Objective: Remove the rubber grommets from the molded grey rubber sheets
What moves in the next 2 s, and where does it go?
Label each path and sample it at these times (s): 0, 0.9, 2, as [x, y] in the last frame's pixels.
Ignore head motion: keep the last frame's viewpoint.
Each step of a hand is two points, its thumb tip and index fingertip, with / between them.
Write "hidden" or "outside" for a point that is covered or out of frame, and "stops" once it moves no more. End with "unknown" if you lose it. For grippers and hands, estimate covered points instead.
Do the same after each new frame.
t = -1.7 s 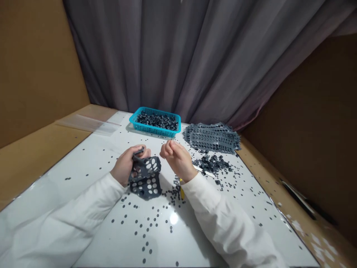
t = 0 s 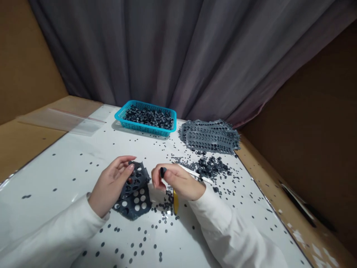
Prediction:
perforated grey rubber sheet: [134, 192] [133, 187] [205, 140]
small black rubber grommet: [163, 172] [159, 163] hidden
left hand: [135, 164]/[135, 159] [131, 163]/[130, 164] [127, 159]/[129, 155]
right hand: [161, 174]/[156, 188] [167, 152]/[159, 179] [239, 117]/[234, 122]

